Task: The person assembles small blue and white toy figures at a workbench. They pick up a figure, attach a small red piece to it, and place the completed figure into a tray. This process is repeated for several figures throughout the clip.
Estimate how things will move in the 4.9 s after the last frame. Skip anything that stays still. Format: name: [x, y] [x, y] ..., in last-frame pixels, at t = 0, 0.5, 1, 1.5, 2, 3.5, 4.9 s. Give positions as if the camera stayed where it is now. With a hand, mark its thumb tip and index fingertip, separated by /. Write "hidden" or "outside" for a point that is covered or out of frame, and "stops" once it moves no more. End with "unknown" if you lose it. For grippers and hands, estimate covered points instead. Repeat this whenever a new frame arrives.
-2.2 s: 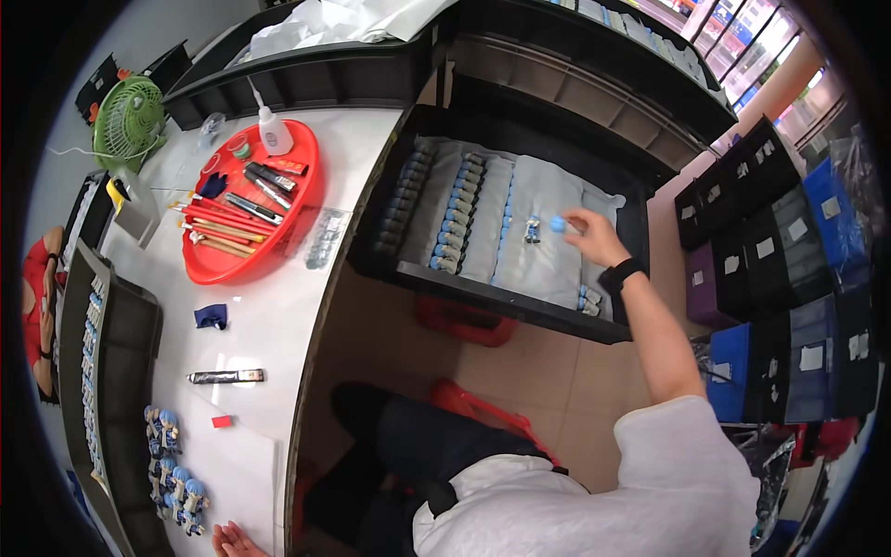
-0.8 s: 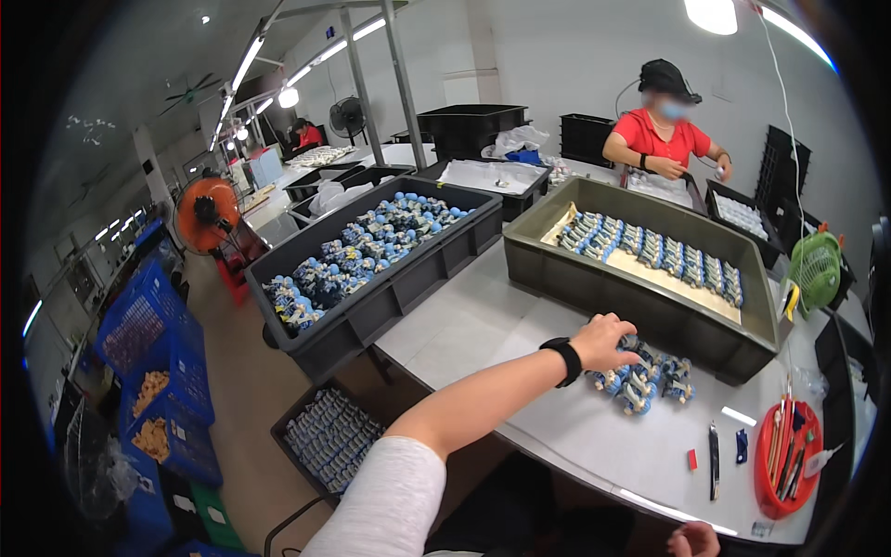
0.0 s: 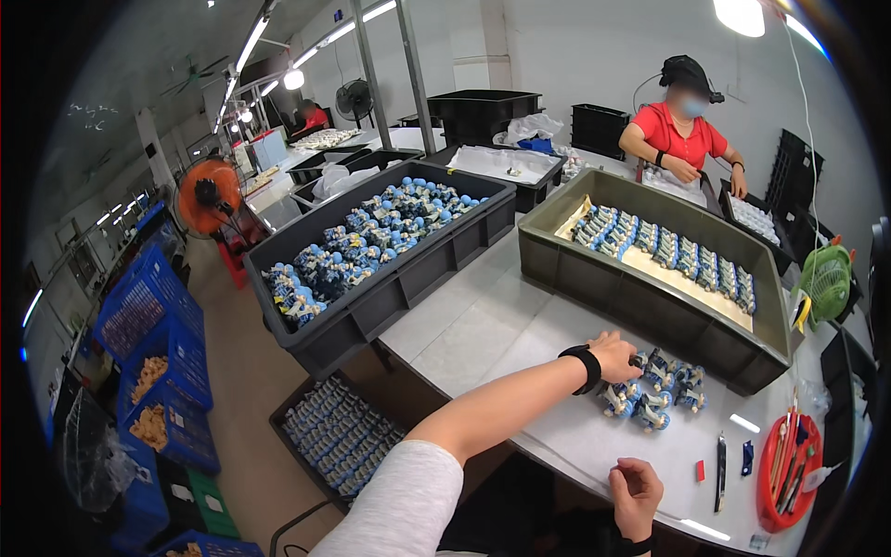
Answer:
blue and white toy figure: hidden [596, 352] [626, 441] [635, 439] [634, 437] [750, 539] hidden
left hand: [640, 374]/[630, 357] [593, 356]/[589, 343] [615, 438]/[623, 422] [617, 434]/[626, 417] [618, 437]/[625, 416] [585, 415]/[596, 404] [624, 349]/[628, 338]
right hand: [614, 474]/[620, 463] [614, 473]/[617, 466] [611, 475]/[628, 450] [642, 465]/[636, 447] [614, 474]/[645, 446] [705, 527]/[723, 511] unknown

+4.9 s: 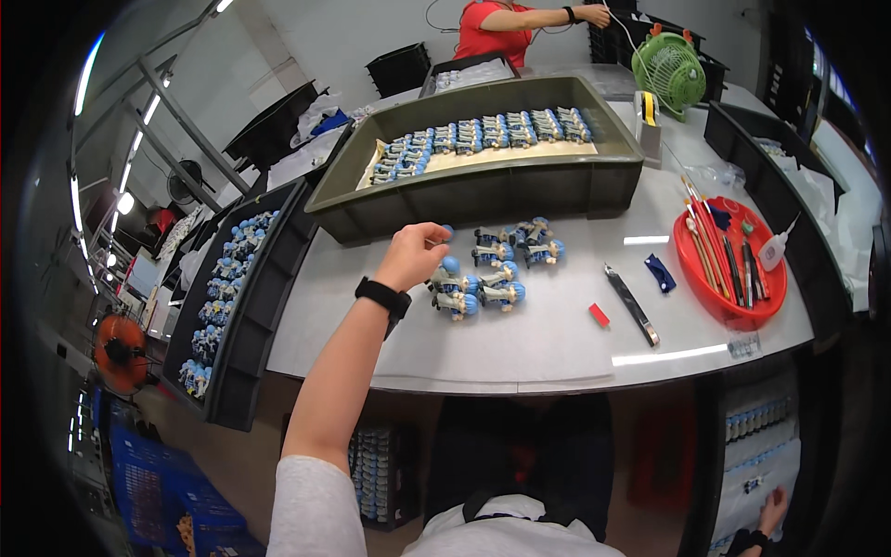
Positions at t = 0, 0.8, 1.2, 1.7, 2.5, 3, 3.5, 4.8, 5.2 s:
blue and white toy figure: [439, 235] [465, 317] [492, 332] [490, 335] [488, 334] [495, 342] [706, 369] hidden hidden
blue and white toy figure: [443, 269] [443, 269] [443, 269] [443, 269] [443, 269] [443, 269] [443, 269] [443, 269] [427, 259]
left hand: [445, 249]/[445, 237] [452, 309]/[469, 282] [476, 326]/[485, 302] [474, 330]/[485, 309] [469, 330]/[481, 310] [475, 339]/[483, 316] [438, 327]/[449, 308] [435, 253]/[441, 242] [442, 257]/[437, 250]
right hand: [773, 496]/[779, 487] [548, 371]/[547, 350] [504, 363]/[508, 332] [511, 362]/[516, 328] [514, 356]/[524, 320] [524, 344]/[519, 329] [695, 383]/[707, 357] [773, 495]/[784, 483] [703, 413]/[708, 391]

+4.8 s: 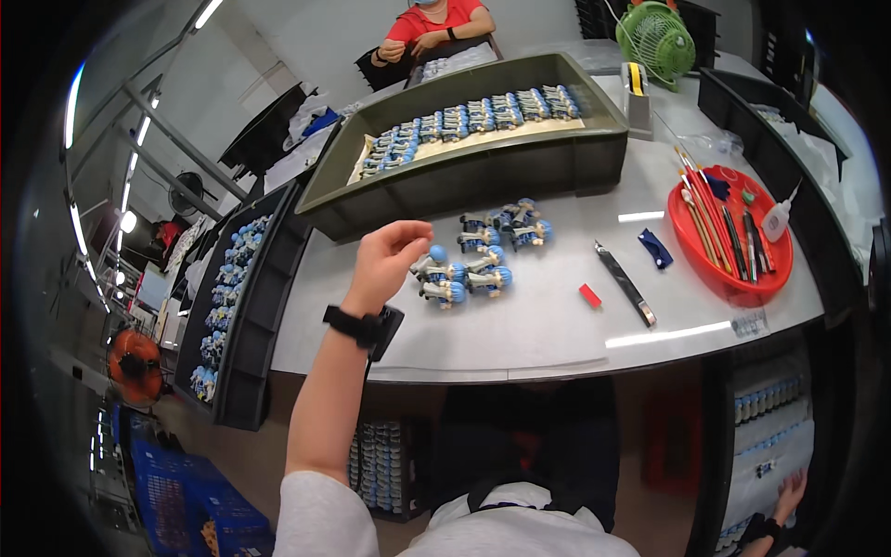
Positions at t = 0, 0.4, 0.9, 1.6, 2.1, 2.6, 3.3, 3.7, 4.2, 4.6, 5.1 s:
blue and white toy figure: [429, 259] [423, 249] [476, 324] [485, 328] [489, 328] [480, 326] [485, 335] [662, 325] [764, 518] hidden hidden
left hand: [424, 243]/[429, 231] [437, 246]/[432, 238] [451, 316]/[465, 293] [465, 321]/[473, 297] [470, 325]/[474, 300] [461, 315]/[471, 301] [477, 342]/[471, 317] [433, 317]/[439, 297] [423, 306]/[428, 291] [436, 314]/[442, 300] [461, 263]/[464, 251]
right hand: [791, 481]/[803, 469] [711, 397]/[715, 373] [491, 349]/[492, 313] [496, 347]/[500, 313] [501, 354]/[500, 311] [491, 358]/[502, 310] [497, 339]/[493, 314] [656, 343]/[675, 309] [763, 522]/[769, 516] [751, 523]/[759, 520] [804, 457]/[813, 444]

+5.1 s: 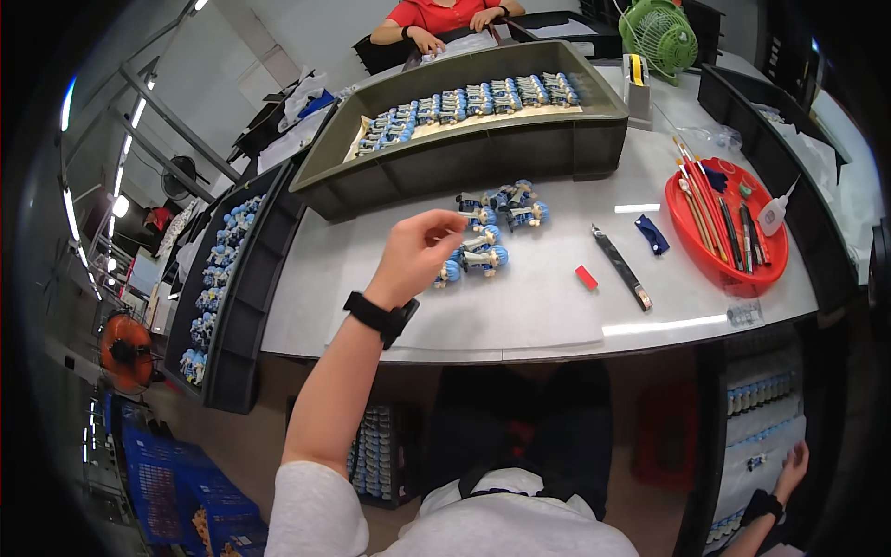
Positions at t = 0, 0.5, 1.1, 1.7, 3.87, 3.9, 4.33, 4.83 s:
blue and white toy figure: [484, 259] [492, 272] [472, 308] [476, 302] [793, 465] [785, 480] [744, 513] hidden
left hand: [459, 240]/[462, 228] [497, 266]/[504, 243] [463, 297]/[472, 278] [468, 307]/[470, 282] [422, 290]/[429, 276] [421, 288]/[429, 275] [415, 282]/[422, 266] [443, 297]/[445, 283]
right hand: [793, 455]/[802, 443] [662, 367]/[660, 350] [495, 323]/[493, 301] [495, 331]/[507, 286] [781, 469]/[790, 463] [780, 485]/[787, 481] [745, 520]/[750, 516] [764, 499]/[767, 503]

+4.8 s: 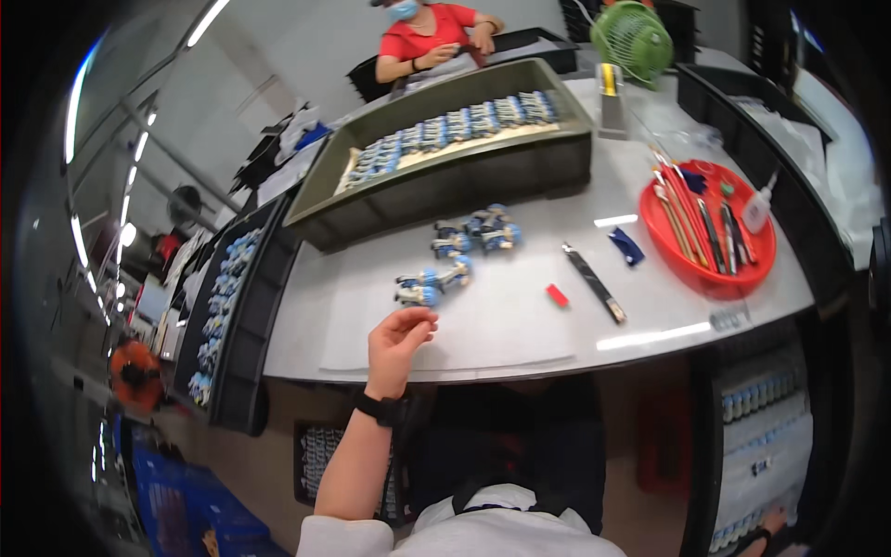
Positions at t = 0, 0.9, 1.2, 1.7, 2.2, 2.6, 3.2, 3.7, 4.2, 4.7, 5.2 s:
blue and white toy figure: [416, 280] [433, 318] [446, 325] [457, 325] [459, 325] [459, 324] [459, 329] [785, 385] [773, 515] hidden hidden
blue and white toy figure: [416, 295] [416, 295] [416, 295] [416, 295] [416, 295] [416, 295] [416, 295] [416, 295] [416, 295] [416, 295] [435, 292]
left hand: [424, 326]/[426, 312] [415, 296]/[431, 280] [427, 312]/[441, 297] [446, 329]/[449, 304] [446, 325]/[451, 303] [445, 322]/[454, 304] [450, 344]/[450, 319] [416, 322]/[424, 311] [409, 315]/[413, 304] [443, 319]/[446, 308] [441, 295]/[442, 264]
right hand: [778, 498]/[782, 501] [517, 347]/[511, 330] [475, 330]/[467, 317] [474, 352]/[479, 314] [467, 359]/[479, 312] [460, 365]/[478, 314] [468, 345]/[471, 324] [777, 399]/[792, 384] [771, 521]/[776, 519] [763, 523]/[767, 523] [835, 429]/[836, 418]

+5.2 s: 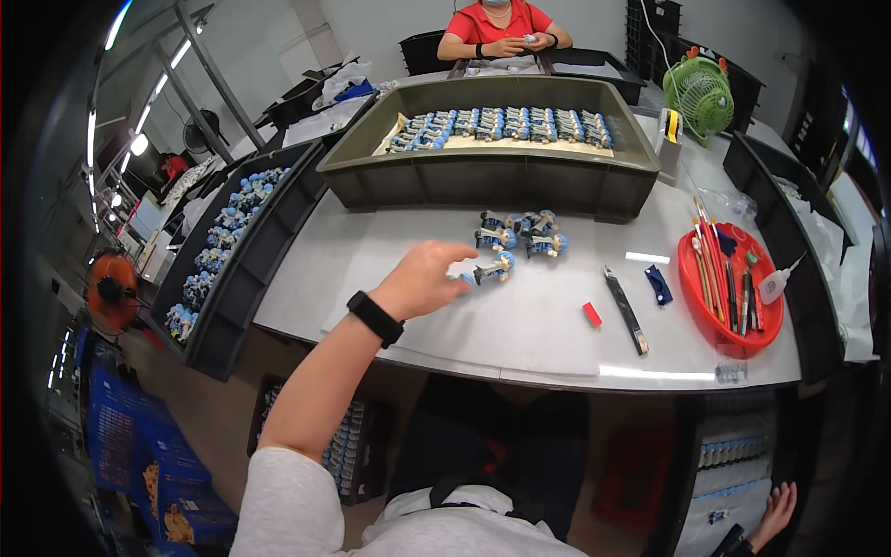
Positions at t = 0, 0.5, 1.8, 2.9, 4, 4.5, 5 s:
blue and white toy figure: [459, 280] [449, 308] [475, 314] [485, 338] stops
small red block: [592, 315] [592, 315] [592, 315] [588, 317] [514, 335] [523, 324] [515, 332]
left hand: [468, 284]/[477, 254] [441, 292]/[456, 280] [461, 312]/[471, 292] [493, 349]/[488, 325] [497, 356]/[496, 333] stops
right hand: [789, 495]/[792, 485] [597, 382]/[597, 368] [479, 346]/[499, 306] [593, 340]/[592, 312] [517, 342]/[531, 319] [526, 333]/[543, 315] [522, 335]/[543, 324]

